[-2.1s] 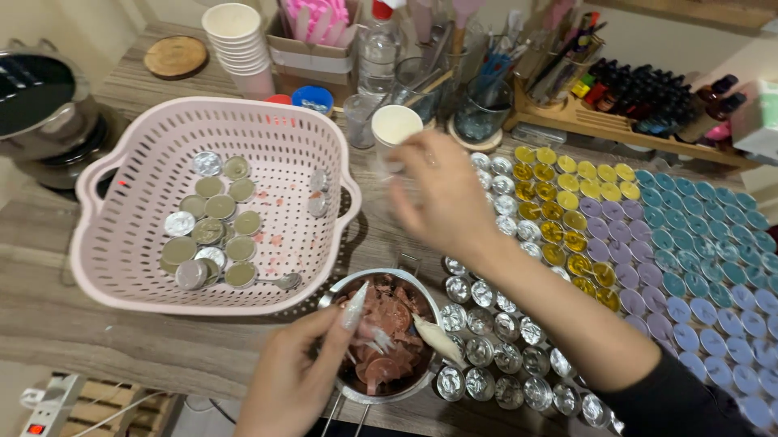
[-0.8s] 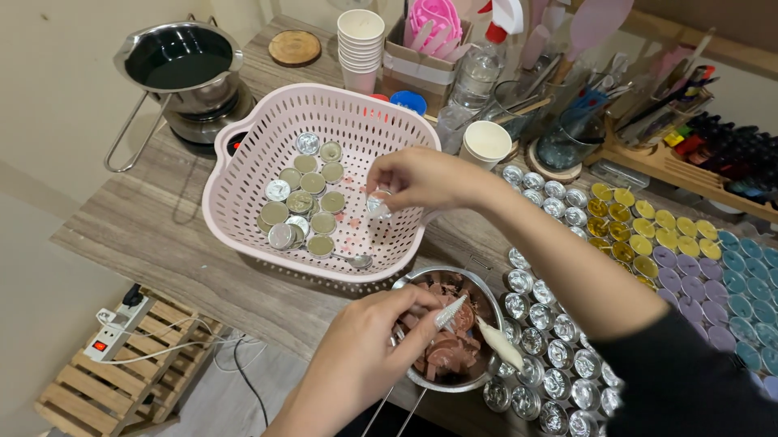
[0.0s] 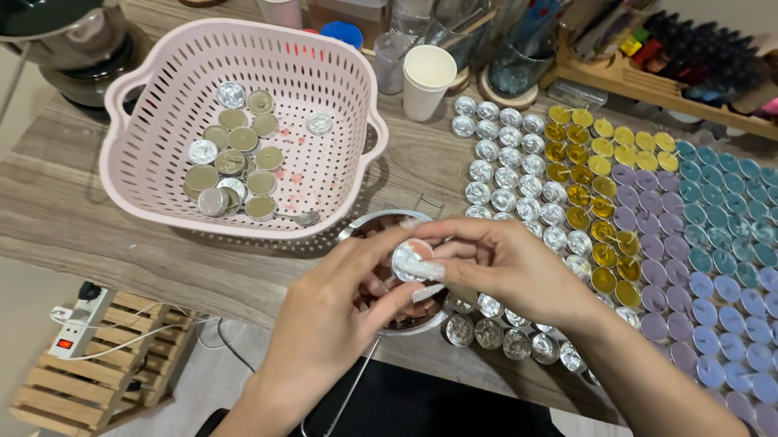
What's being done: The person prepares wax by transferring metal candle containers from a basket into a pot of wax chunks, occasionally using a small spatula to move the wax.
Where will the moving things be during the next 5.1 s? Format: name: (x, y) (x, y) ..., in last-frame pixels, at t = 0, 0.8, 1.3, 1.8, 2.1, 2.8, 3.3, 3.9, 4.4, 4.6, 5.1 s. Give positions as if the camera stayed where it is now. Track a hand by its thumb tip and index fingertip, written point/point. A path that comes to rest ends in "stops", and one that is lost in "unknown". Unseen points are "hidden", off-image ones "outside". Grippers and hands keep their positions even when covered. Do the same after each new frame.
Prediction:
metal tealight cup with pink wax residue: (412, 260) (432, 264) (418, 265) (404, 267) (405, 268) (406, 263) (390, 238) (376, 235) (376, 241) (390, 241) (388, 237)
small spatula with white handle: hidden hidden hidden hidden hidden hidden (446, 274) (468, 258) (478, 280) (464, 279) (425, 259)
left hand: (416, 294)/(402, 221) (428, 296)/(432, 234) (428, 292)/(418, 237) (424, 285)/(397, 241) (427, 286)/(397, 241) (428, 285)/(398, 234) (368, 237)/(392, 211) (368, 230)/(381, 206) (363, 236)/(390, 230) (373, 240)/(404, 243) (369, 231)/(395, 234)
right hand: (433, 269)/(407, 233) (482, 244)/(451, 218) (462, 254)/(443, 195) (444, 269)/(424, 218) (439, 270)/(424, 222) (440, 267)/(425, 220) (434, 286)/(440, 234) (477, 251)/(468, 236) (488, 313)/(470, 276) (462, 300)/(450, 264) (444, 296)/(432, 272)

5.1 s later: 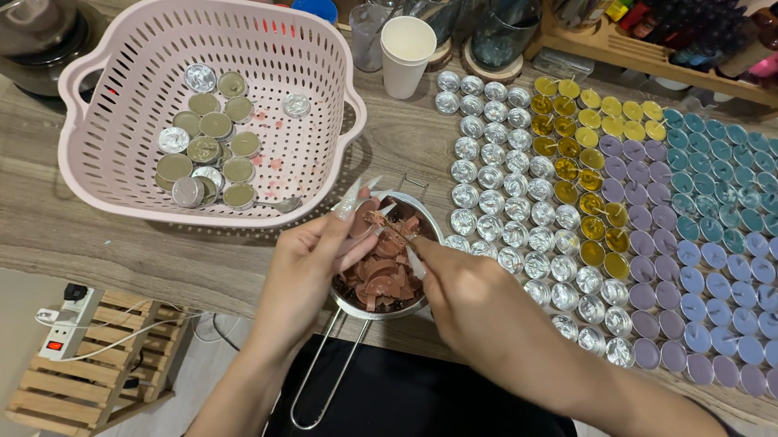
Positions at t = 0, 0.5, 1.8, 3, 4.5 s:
metal tealight cup with pink wax residue: (365, 218) (367, 221) (375, 210) (369, 220) (382, 226)
small spatula with white handle: (404, 239) (398, 240) (410, 241) (429, 242) (424, 249)
left hand: (345, 213)/(374, 215) (361, 218)/(376, 196) (369, 224)/(370, 191) (361, 217)/(379, 205) (371, 218)/(401, 210)
right hand: (425, 277)/(413, 252) (425, 272)/(411, 254) (426, 265)/(411, 263) (454, 267)/(430, 243) (438, 279)/(436, 246)

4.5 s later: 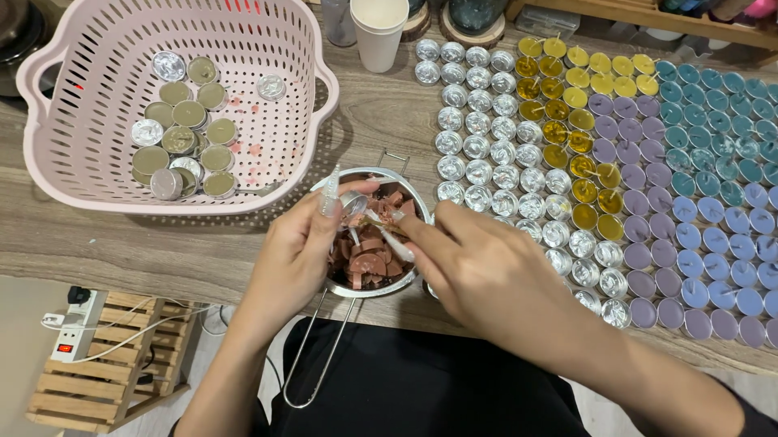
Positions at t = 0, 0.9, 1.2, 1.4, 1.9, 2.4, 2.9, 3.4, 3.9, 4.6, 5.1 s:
metal tealight cup with pink wax residue: (353, 206) (354, 222) (359, 228) (358, 226) (362, 226) (357, 227) (354, 218) (360, 223) (364, 225) (334, 216) (327, 220)
small spatula with white handle: (395, 227) (431, 241) (426, 239) (426, 239) (424, 232) (419, 237) (418, 235) (414, 225) (415, 233) (432, 222) (444, 208)
left hand: (338, 199)/(372, 189) (370, 244)/(337, 172) (376, 246)/(342, 170) (377, 247)/(339, 171) (384, 249)/(345, 172) (378, 245)/(341, 176) (378, 244)/(334, 166) (384, 247)/(335, 163) (386, 250)/(341, 162) (322, 203)/(330, 211) (308, 196)/(310, 207)
right hand: (411, 256)/(407, 223) (439, 270)/(429, 235) (433, 264)/(427, 234) (432, 266)/(424, 234) (438, 261)/(425, 229) (430, 264)/(417, 233) (435, 258)/(421, 227) (426, 253)/(413, 218) (430, 256)/(417, 224) (415, 226)/(430, 212) (341, 268)/(338, 190)

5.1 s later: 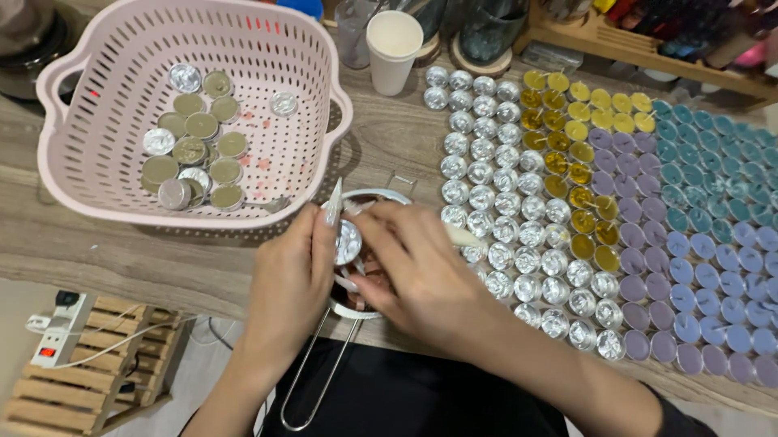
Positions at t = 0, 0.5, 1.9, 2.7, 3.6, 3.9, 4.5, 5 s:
metal tealight cup with pink wax residue: (345, 242) (343, 253) (417, 204) stops
small spatula with white handle: (455, 234) (454, 224) (454, 224) (454, 224) (471, 210) (455, 199) (318, 205) (326, 209)
empty silver tealight cup: hidden hidden (427, 138) (439, 124) stops
left hand: (328, 217)/(328, 227) (333, 229)/(328, 246) (353, 241)/(334, 187) (351, 239)/(331, 187) (349, 237)/(335, 189) (386, 262)/(381, 216) (308, 268)/(304, 226) (309, 266)/(304, 229)
right hand: (358, 289)/(361, 215) (349, 282)/(350, 222) (438, 169)/(443, 136) (461, 244)/(466, 201) (471, 211)/(477, 201) (463, 200)/(462, 189) (493, 264)/(493, 225) (491, 255)/(494, 228)

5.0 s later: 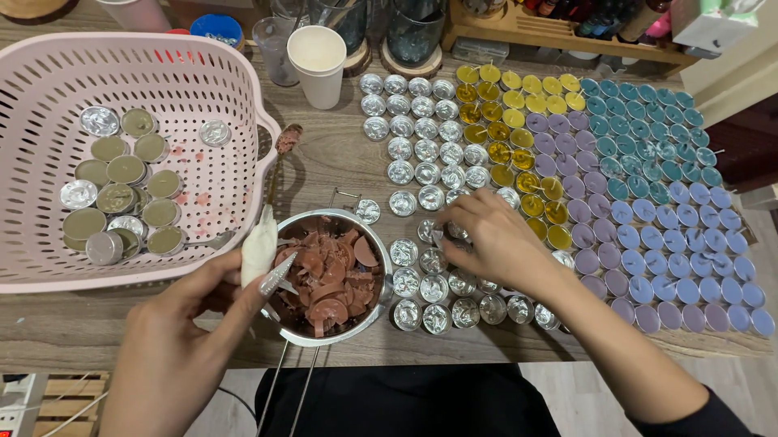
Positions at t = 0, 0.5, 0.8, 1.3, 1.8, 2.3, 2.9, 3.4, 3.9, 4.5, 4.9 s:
metal tealight cup with pink wax residue: (367, 211) (367, 211) (367, 211) (367, 211) (367, 211) (366, 208) (365, 205) (353, 197) (355, 191) (363, 174) (371, 151)
small spatula with white handle: (263, 231) (266, 230) (267, 229) (265, 227) (261, 223) (255, 221) (255, 223) (254, 223) (251, 223) stops
left hand: (255, 293)/(246, 255) (257, 292)/(252, 254) (259, 289)/(252, 252) (258, 288)/(251, 254) (252, 289)/(242, 246) (246, 289)/(237, 245) (244, 288)/(235, 246) (244, 287)/(240, 251) (238, 290)/(234, 251) (236, 289)/(227, 245) (235, 287)/(225, 244)
right hand: (445, 247)/(443, 221) (435, 248)/(444, 204) (440, 243)/(445, 206) (443, 247)/(441, 207) (389, 223)/(382, 183) (384, 215)/(384, 189) (368, 221)/(374, 186) (354, 206)/(355, 176) (363, 201)/(371, 170) (382, 224)/(377, 180) (385, 199)/(390, 159)

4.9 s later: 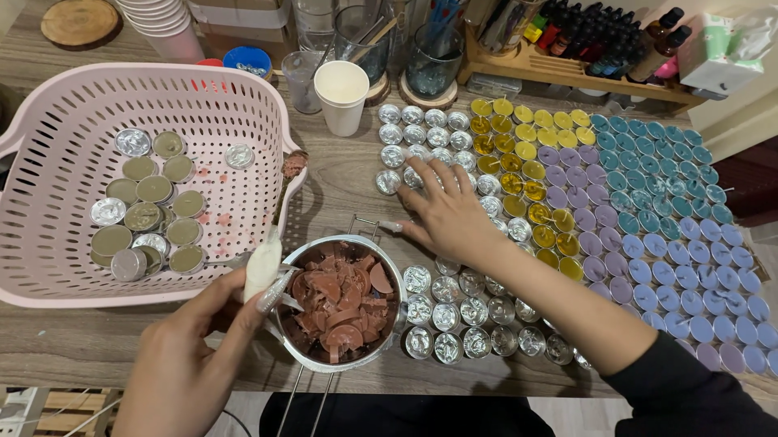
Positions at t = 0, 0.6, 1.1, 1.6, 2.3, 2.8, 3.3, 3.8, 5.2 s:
small spatula with white handle: (267, 246) (270, 250) (272, 250) (276, 253) (277, 252) (282, 254) (276, 253) (270, 253) (280, 255)
empty silver tealight cup: hidden (419, 231) (419, 231) (412, 230) (388, 201) stops
empty silver tealight cup: hidden (450, 263) (450, 263) (450, 263) (450, 263) (450, 263) (450, 263) (413, 253) (415, 241)
left hand: (254, 310)/(246, 267) (261, 312)/(248, 270) (258, 315)/(251, 274) (262, 318)/(258, 278) (264, 317)/(258, 277) (265, 319)/(259, 278) (262, 318)/(257, 277) (255, 315)/(248, 277) (262, 318)/(258, 276)
right hand: (399, 227)/(405, 188) (405, 215)/(410, 178) (461, 172)/(468, 134) (428, 264)/(423, 235) (401, 234)/(402, 199) (477, 269)/(472, 237) (462, 284)/(454, 242) (435, 262)/(423, 228) (438, 280)/(429, 240)

